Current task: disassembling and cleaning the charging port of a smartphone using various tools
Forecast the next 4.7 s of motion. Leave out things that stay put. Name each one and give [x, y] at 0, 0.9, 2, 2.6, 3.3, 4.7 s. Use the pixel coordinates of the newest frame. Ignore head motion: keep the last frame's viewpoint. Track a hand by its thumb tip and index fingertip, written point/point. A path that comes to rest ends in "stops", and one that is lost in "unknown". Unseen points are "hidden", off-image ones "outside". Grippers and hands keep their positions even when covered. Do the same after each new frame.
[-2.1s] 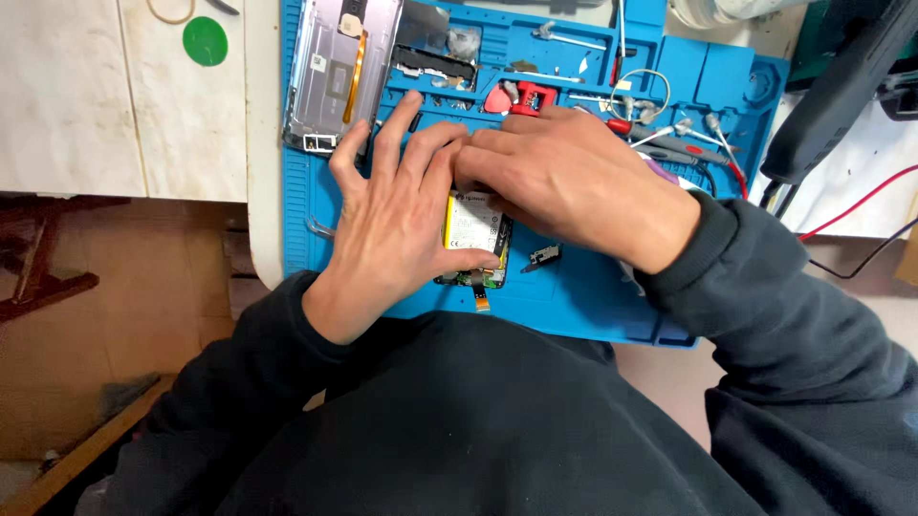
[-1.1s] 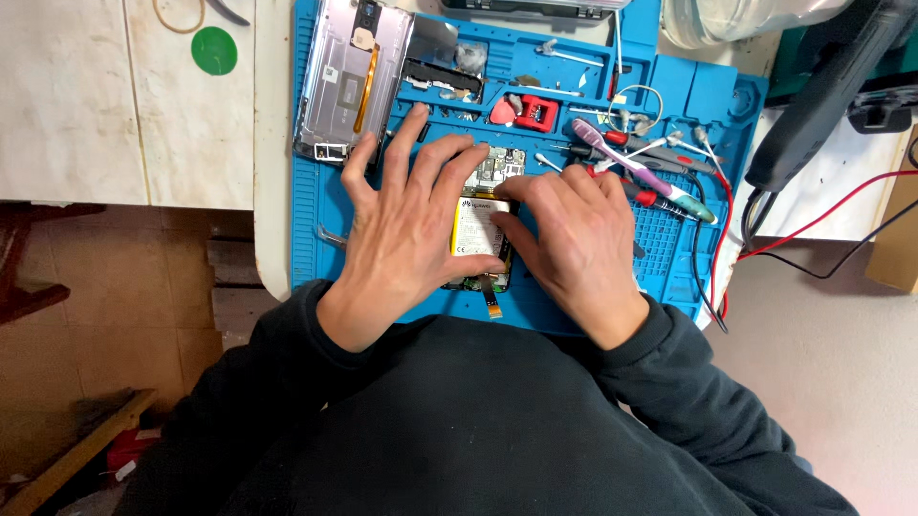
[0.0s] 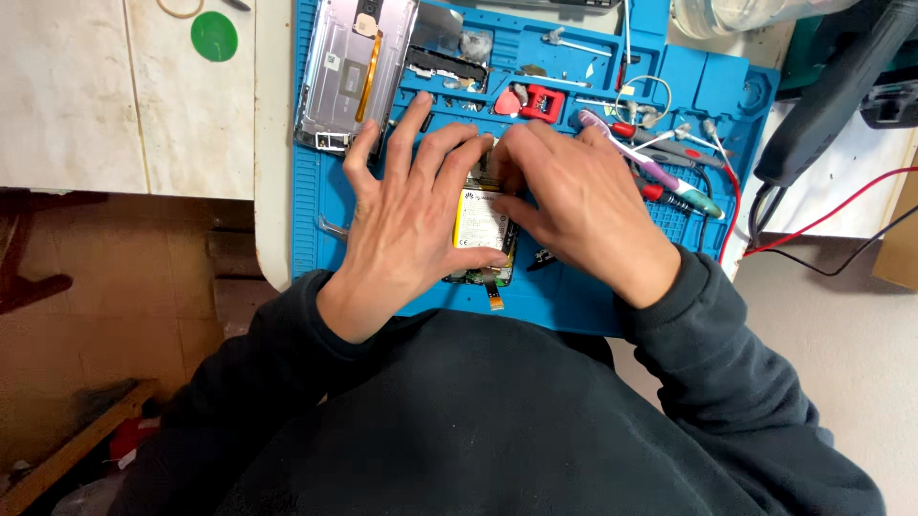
left hand: [504, 263]/[477, 139] [500, 267]/[495, 191] [503, 268]/[501, 168] [501, 259]/[507, 187] [529, 217]/[507, 184] [502, 218]/[517, 187]
right hand: [498, 201]/[513, 183] [519, 212]/[535, 182] [526, 205]/[528, 183] [528, 201]/[532, 185] [534, 196]/[539, 175] [541, 194]/[546, 163]

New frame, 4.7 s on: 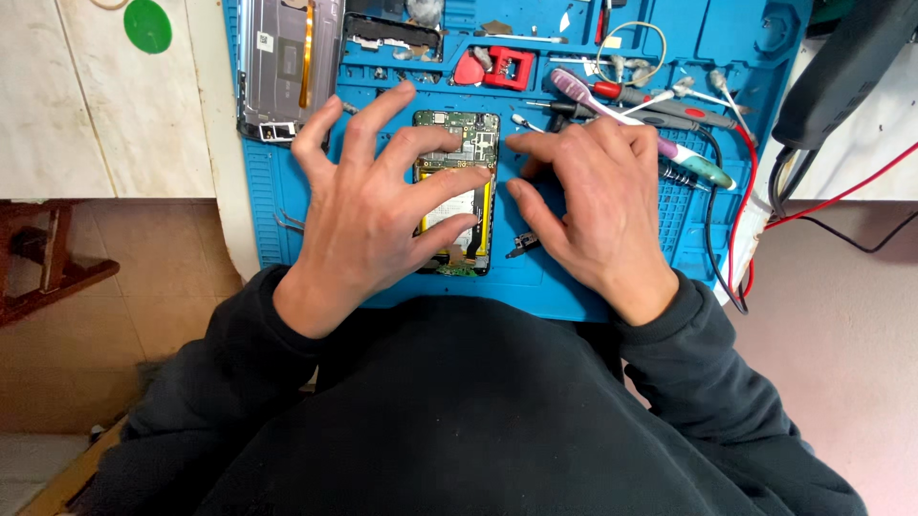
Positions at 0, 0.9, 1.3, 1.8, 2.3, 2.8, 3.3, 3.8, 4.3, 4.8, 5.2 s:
left hand: [471, 207]/[480, 173] [488, 175]/[458, 161] [487, 179]/[459, 168] [488, 179]/[454, 158] [474, 191]/[444, 88] [481, 192]/[448, 95] [478, 176]/[442, 79] [478, 183]/[450, 96] [474, 171]/[456, 98] [472, 179]/[457, 95] [479, 177]/[455, 101]
right hand: [509, 179]/[514, 142] [472, 247]/[489, 208] [453, 297]/[472, 231] [457, 287]/[472, 221] [464, 257]/[496, 185] [474, 224]/[485, 174] [474, 214]/[487, 166] [478, 212]/[488, 179] [470, 212]/[480, 167] [467, 213]/[478, 163] [470, 214]/[482, 169]

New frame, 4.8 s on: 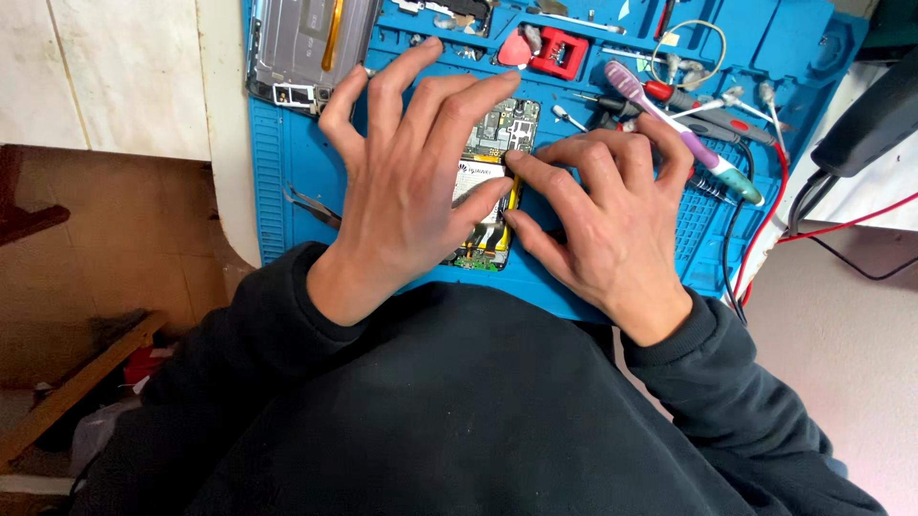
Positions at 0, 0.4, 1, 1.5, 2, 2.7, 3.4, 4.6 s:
left hand: [507, 170]/[510, 78] [515, 169]/[506, 84] [518, 162]/[505, 88] [529, 185]/[499, 100] [491, 182]/[484, 203] [497, 192]/[503, 197] [486, 203]/[503, 197] [500, 145]/[522, 156]
right hand: [501, 208]/[517, 154] [503, 209]/[519, 162] [506, 206]/[518, 159] [500, 209]/[519, 154] [494, 215]/[517, 151] [497, 216]/[519, 158] [494, 209]/[516, 159] [549, 197]/[576, 150]

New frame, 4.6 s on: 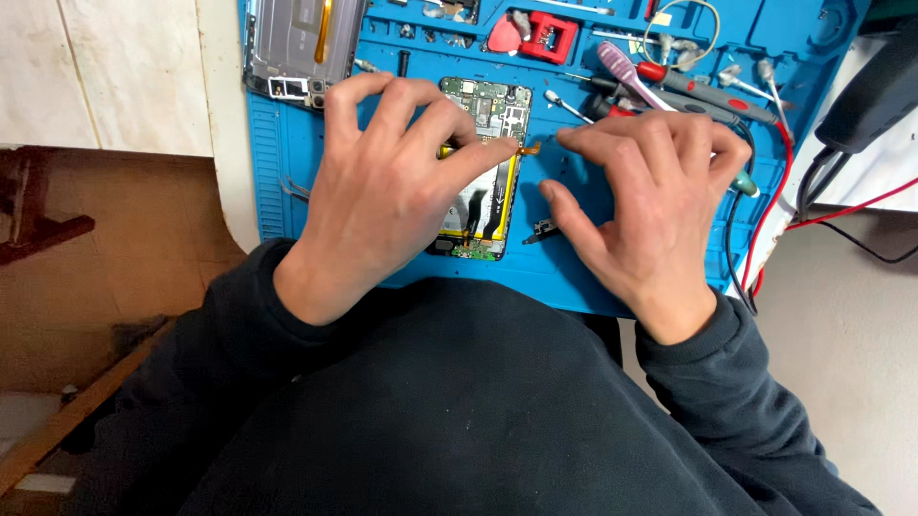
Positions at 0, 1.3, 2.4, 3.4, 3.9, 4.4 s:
left hand: [489, 130]/[511, 140] [465, 176]/[477, 163] [452, 195]/[481, 185] [453, 179]/[483, 148] [456, 173]/[481, 145] [462, 179]/[489, 143]
right hand: [540, 181]/[567, 134] [506, 185]/[516, 134] [508, 201]/[519, 147] [505, 192]/[511, 144] [505, 190]/[518, 147] [511, 187]/[519, 153]

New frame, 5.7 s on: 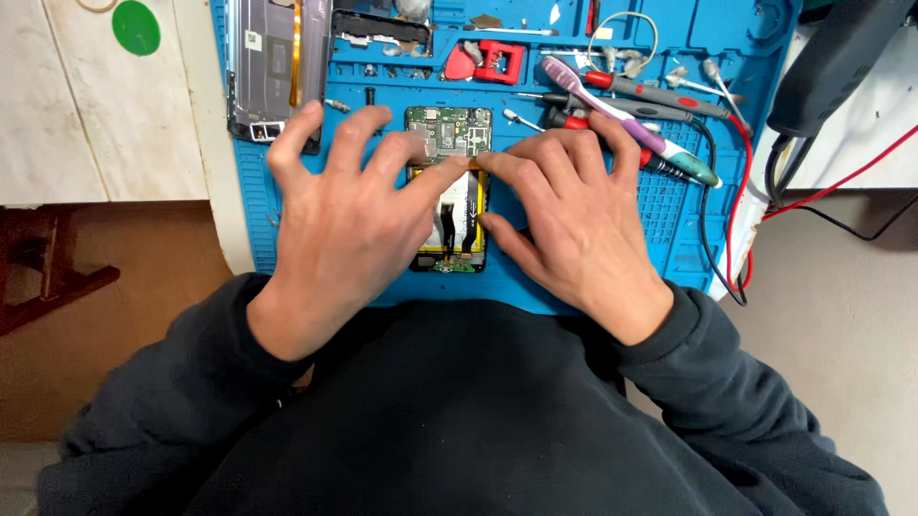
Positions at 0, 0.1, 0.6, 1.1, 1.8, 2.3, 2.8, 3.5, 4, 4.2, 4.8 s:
left hand: [432, 158]/[457, 165] [419, 169]/[453, 164] [434, 155]/[438, 171] [436, 163]/[448, 170] [421, 144]/[459, 164] [423, 154]/[460, 167] [414, 155]/[459, 163] [419, 174]/[460, 160] [412, 164]/[457, 164] [453, 162]/[445, 166] [449, 155]/[442, 169]

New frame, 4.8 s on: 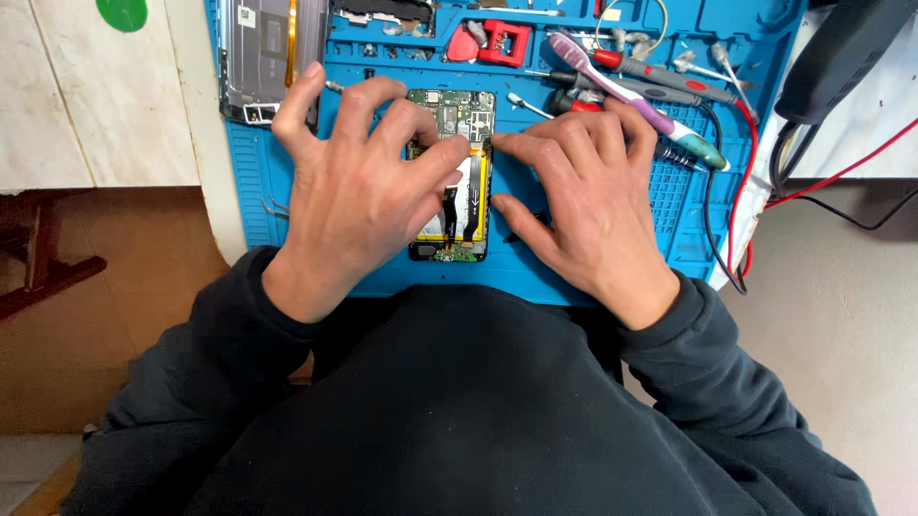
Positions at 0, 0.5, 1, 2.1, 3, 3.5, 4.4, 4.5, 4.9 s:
left hand: [453, 140]/[447, 154] [452, 139]/[449, 154] [417, 138]/[462, 149] [421, 203]/[381, 226] [431, 229]/[442, 252] [437, 231]/[452, 254] [443, 235]/[442, 257] [442, 235]/[444, 256] [443, 240]/[411, 247]
right hand: [489, 191]/[498, 140] [489, 196]/[495, 144] [488, 196]/[497, 145] [458, 286]/[456, 254] [462, 259]/[466, 243] [476, 259]/[490, 249] [469, 266]/[477, 245] [471, 263]/[474, 246] [468, 259]/[466, 240]

